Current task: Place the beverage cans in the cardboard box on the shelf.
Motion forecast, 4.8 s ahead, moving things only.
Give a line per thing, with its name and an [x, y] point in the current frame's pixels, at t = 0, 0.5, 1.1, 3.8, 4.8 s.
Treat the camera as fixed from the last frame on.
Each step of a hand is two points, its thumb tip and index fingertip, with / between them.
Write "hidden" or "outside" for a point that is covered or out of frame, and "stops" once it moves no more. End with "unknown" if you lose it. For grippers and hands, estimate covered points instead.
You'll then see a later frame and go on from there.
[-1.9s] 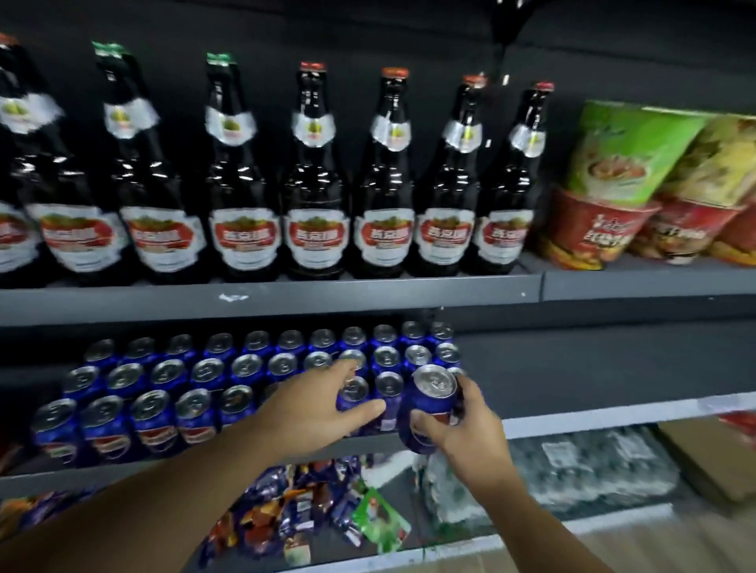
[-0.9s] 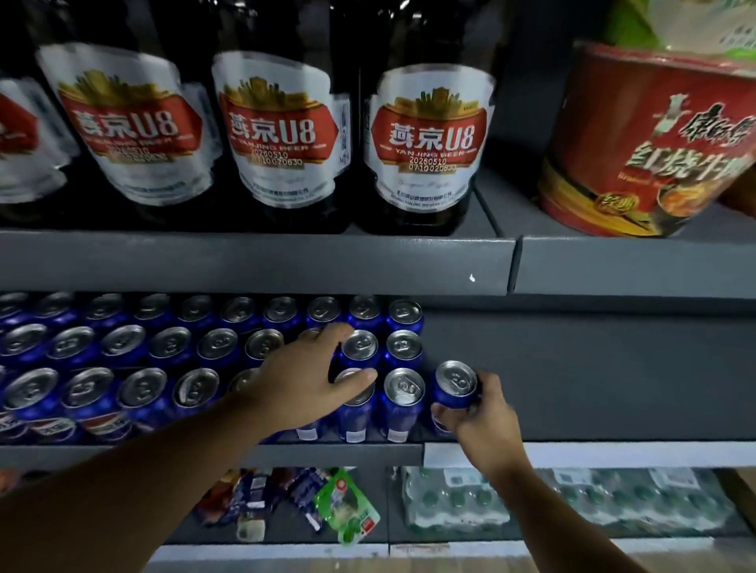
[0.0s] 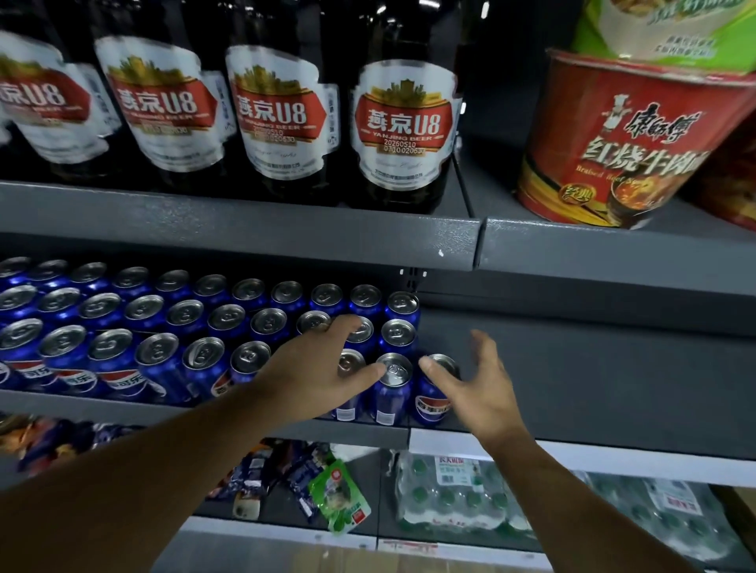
blue Pepsi can: hidden hidden hidden outside [466, 312]
left hand: [385, 368]/[363, 317] [310, 368]/[289, 308] outside outside [362, 323]/[346, 288]
right hand: [422, 361]/[468, 326] [362, 331]/[403, 293] outside outside [449, 309]/[464, 304]

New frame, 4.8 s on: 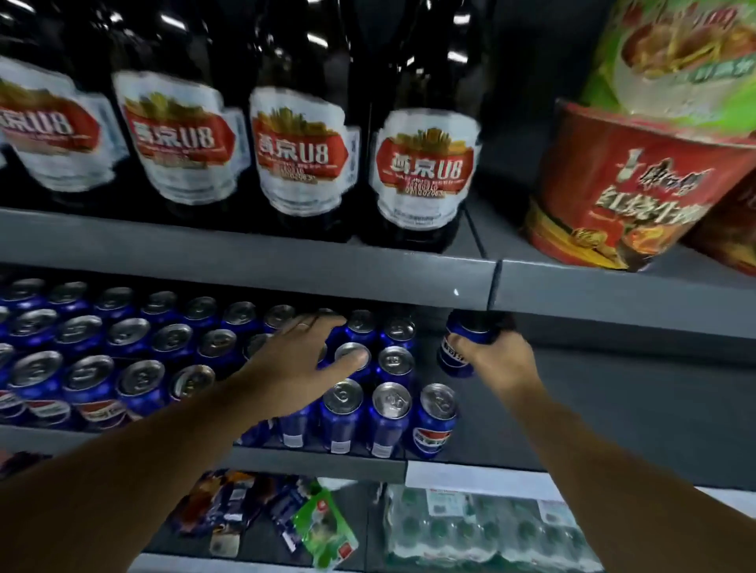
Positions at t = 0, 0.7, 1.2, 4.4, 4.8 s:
blue Pepsi can: [467, 341] [433, 361] stops
left hand: [364, 353]/[345, 315] [357, 361]/[338, 323] [321, 357]/[303, 316] outside outside
right hand: [449, 338]/[463, 332] [418, 375]/[444, 358] [402, 311]/[409, 331] outside outside

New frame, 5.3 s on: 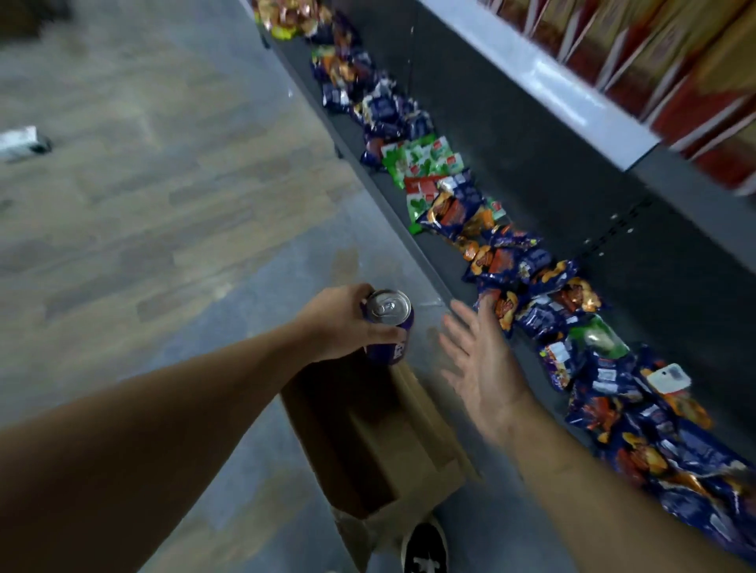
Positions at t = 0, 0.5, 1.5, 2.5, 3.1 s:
blue Pepsi can: [387, 324] outside hidden hidden hidden

